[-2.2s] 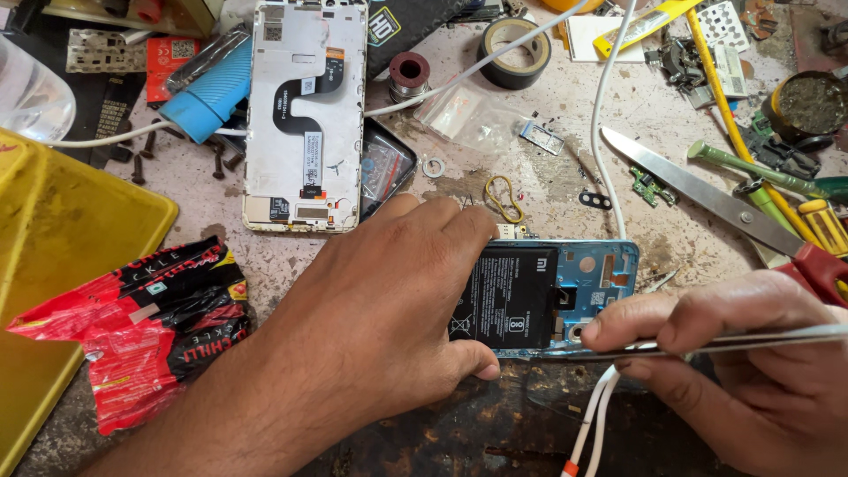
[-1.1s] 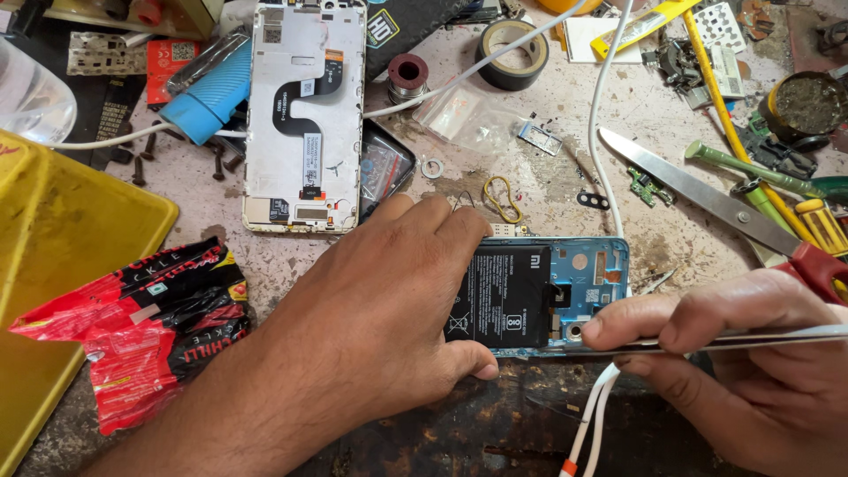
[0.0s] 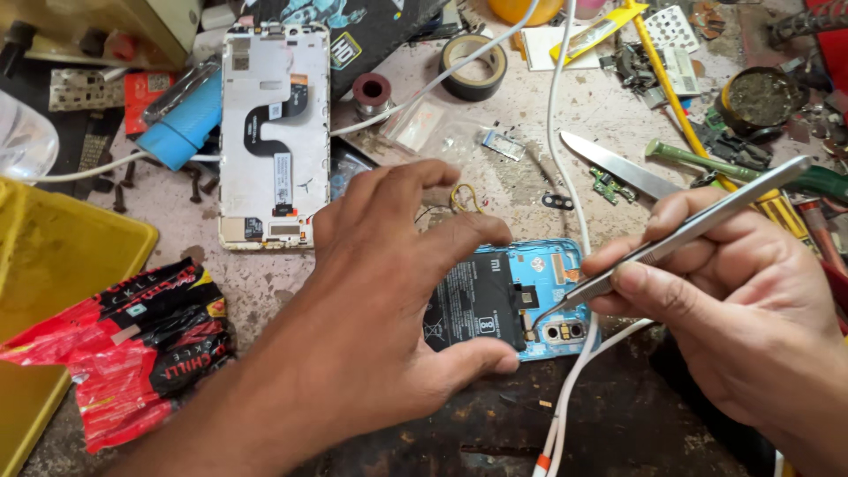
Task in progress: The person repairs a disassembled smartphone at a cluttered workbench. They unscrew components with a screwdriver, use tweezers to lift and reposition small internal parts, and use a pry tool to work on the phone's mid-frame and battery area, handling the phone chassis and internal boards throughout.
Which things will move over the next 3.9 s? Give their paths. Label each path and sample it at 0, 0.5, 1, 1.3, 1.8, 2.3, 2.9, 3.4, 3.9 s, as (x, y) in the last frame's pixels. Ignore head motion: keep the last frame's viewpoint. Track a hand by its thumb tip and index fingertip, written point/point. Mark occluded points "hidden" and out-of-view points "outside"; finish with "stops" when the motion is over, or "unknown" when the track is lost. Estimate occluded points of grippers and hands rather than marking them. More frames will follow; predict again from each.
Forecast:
metal tweezers: (676, 238) (694, 227) (685, 286) (655, 329) (622, 326) (574, 306) (578, 314) (574, 304) (581, 303)
left hand: (498, 368)/(494, 235) (540, 320)/(525, 301) (528, 307)/(529, 295) (537, 335)/(536, 325) (549, 334)/(543, 328) (538, 298)/(539, 292) (544, 312)/(543, 300) (545, 315)/(538, 300) (553, 315)/(558, 299)
right hand: (645, 270)/(650, 230) (665, 249)/(678, 206) (631, 307)/(623, 284) (577, 333)/(575, 299) (574, 335)/(588, 308) (587, 325)/(545, 316) (587, 320)/(562, 340) (583, 331)/(550, 311) (588, 330)/(559, 300)

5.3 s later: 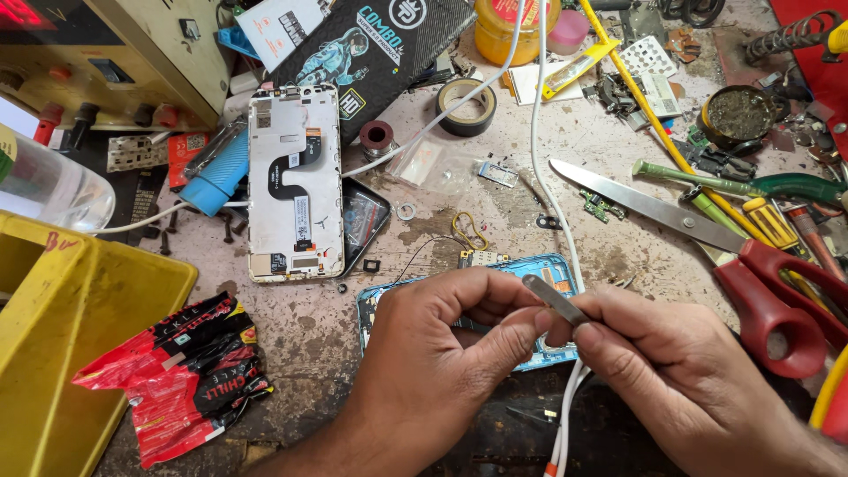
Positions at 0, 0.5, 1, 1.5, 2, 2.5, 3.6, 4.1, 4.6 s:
metal tweezers: (576, 318) (659, 251) (636, 307) (635, 333) (622, 307) (612, 304) (595, 297) (608, 330) (654, 261)
left hand: (545, 324)/(547, 314) (537, 314)/(538, 307) (545, 325)/(553, 327) (559, 339)/(555, 341) (557, 355)/(551, 346) (546, 345)/(539, 347) (542, 360)/(524, 359) (547, 378)/(526, 358) (507, 409)/(489, 223)
right hand: (584, 340)/(559, 327) (674, 278)/(632, 284) (581, 335)/(584, 307) (587, 346)/(594, 315) (589, 349)/(584, 336) (580, 349)/(566, 332) (582, 346)/(563, 336) (580, 369)/(570, 349) (611, 296)/(608, 283)

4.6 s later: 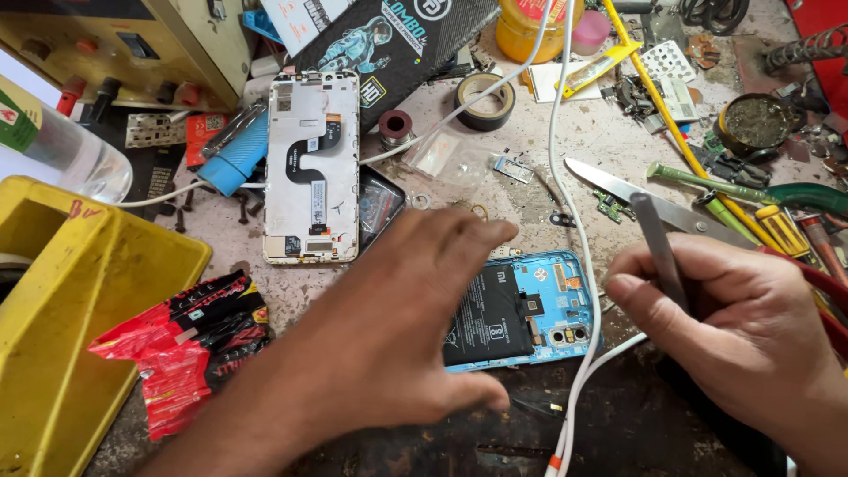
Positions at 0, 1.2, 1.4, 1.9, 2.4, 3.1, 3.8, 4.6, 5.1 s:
metal tweezers: (665, 265) (597, 328) (598, 312) (596, 313) (603, 325) (580, 377) (603, 344) (600, 349) (629, 368)
left hand: (513, 403)/(505, 218) (486, 388)/(492, 201) (495, 393)/(500, 207) (494, 381)/(511, 212) (501, 375)/(520, 209) (509, 369)/(555, 207) (499, 383)/(559, 219) (520, 398)/(573, 231) (544, 345)/(619, 295)
right hand: (620, 298)/(617, 285) (575, 354)/(576, 326) (579, 341)/(582, 316) (574, 340)/(578, 315) (581, 351)/(585, 322) (582, 395)/(569, 362) (579, 376)/(588, 357) (579, 380)/(577, 364) (598, 383)/(595, 360)

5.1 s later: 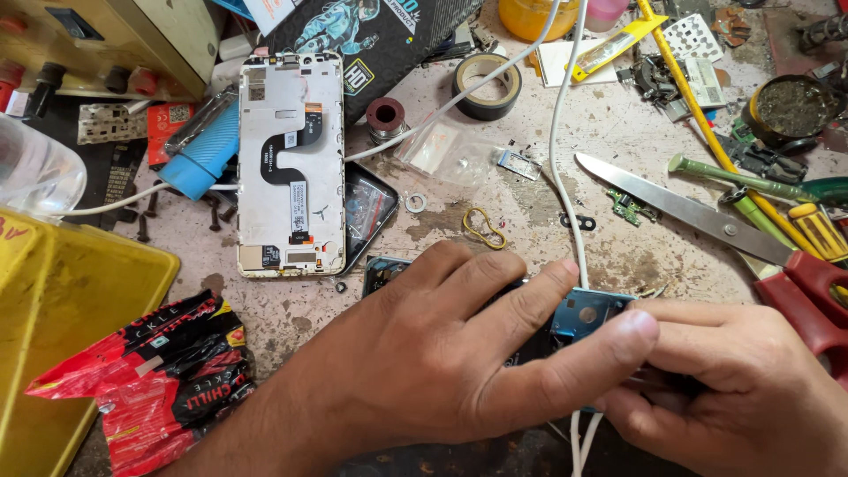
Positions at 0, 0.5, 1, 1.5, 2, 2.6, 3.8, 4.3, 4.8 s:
metal tweezers: (645, 380) (650, 386) (661, 347) (649, 369) (665, 330) (648, 314) (636, 402) (635, 407) (633, 418)
left hand: (558, 370)/(652, 323) (560, 369)/(651, 313) (563, 357)/(652, 275) (566, 383)/(653, 266) (556, 403)/(631, 243) (548, 405)/(596, 221) (589, 339)/(633, 269) (588, 347)/(643, 256) (603, 351)/(633, 269)
right hand: (611, 395)/(608, 371) (602, 392)/(604, 365) (635, 388)/(626, 368) (608, 396)/(598, 355) (643, 377)/(630, 365) (630, 369)/(611, 351) (634, 407)/(608, 362) (631, 409)/(608, 362) (640, 422)/(611, 374)

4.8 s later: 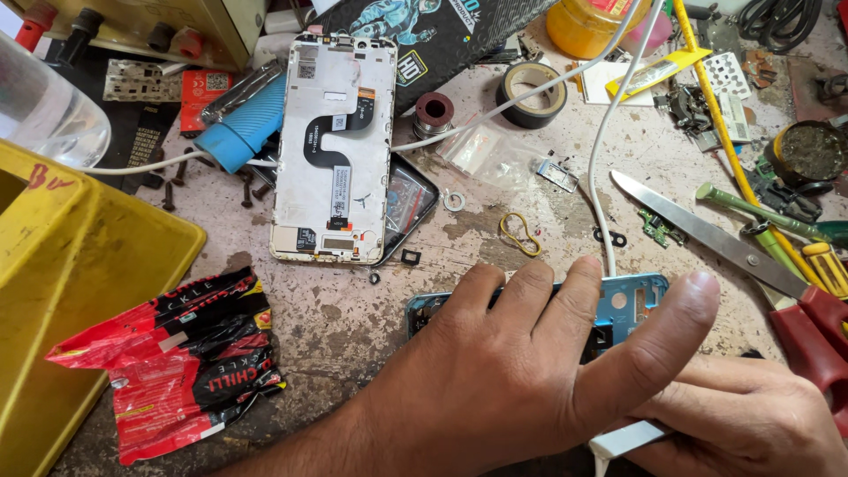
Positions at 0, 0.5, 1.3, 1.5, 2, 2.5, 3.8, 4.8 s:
blue smartphone chassis with black battery: (537, 338) (532, 338) (535, 339) (533, 337) (527, 337) (518, 336) stops
metal tweezers: (633, 437) (630, 454) (824, 328) (790, 322) (750, 320) (734, 330) stops
left hand: (633, 369)/(685, 291) (615, 375)/(696, 277) (610, 353)/(688, 276) (604, 349)/(684, 275) (601, 347)/(670, 262) (590, 384)/(653, 244) (593, 350)/(661, 253) (591, 375)/(657, 256)
right hand: (638, 442)/(615, 392) (640, 444)/(611, 396) (770, 329)/(707, 316) (769, 340)/(691, 344) (678, 372)/(703, 330) (660, 382)/(688, 322) (658, 374)/(683, 331) (660, 372)/(689, 332)

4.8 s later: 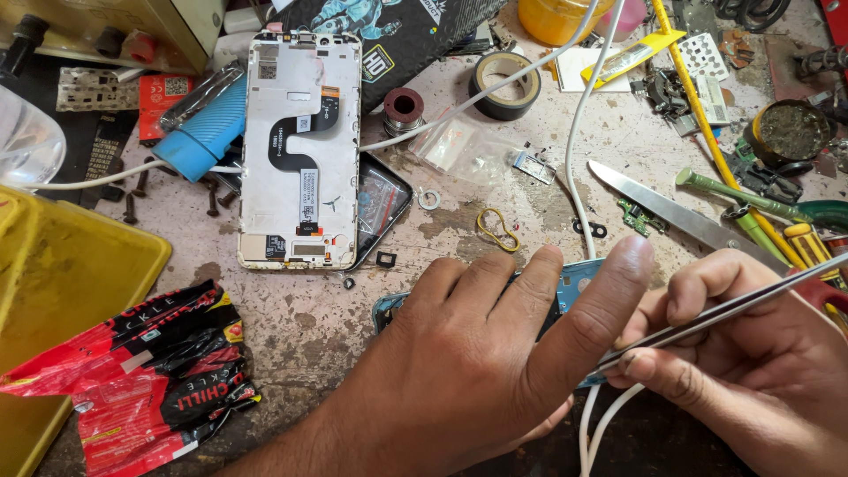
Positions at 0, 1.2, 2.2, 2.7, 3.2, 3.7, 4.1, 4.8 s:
blue smartphone chassis with black battery: (501, 334) (499, 331) (500, 331) (498, 319) (497, 319) (497, 319) (484, 305) (497, 311)
metal tweezers: (722, 313) (727, 323) (728, 321) (746, 301) (734, 301) (738, 300) (747, 291) (739, 305)
left hand: (576, 368)/(634, 245) (578, 370)/(629, 236) (577, 375)/(625, 232) (545, 385)/(609, 216) (548, 379)/(610, 215) (548, 396)/(606, 216) (533, 390)/(562, 184) (550, 389)/(576, 202)
right hand: (648, 361)/(675, 319) (645, 370)/(675, 320) (646, 365)/(680, 319) (690, 335)/(734, 300) (666, 337)/(700, 298) (664, 331)/(707, 298) (681, 311)/(727, 283) (648, 334)/(688, 296)

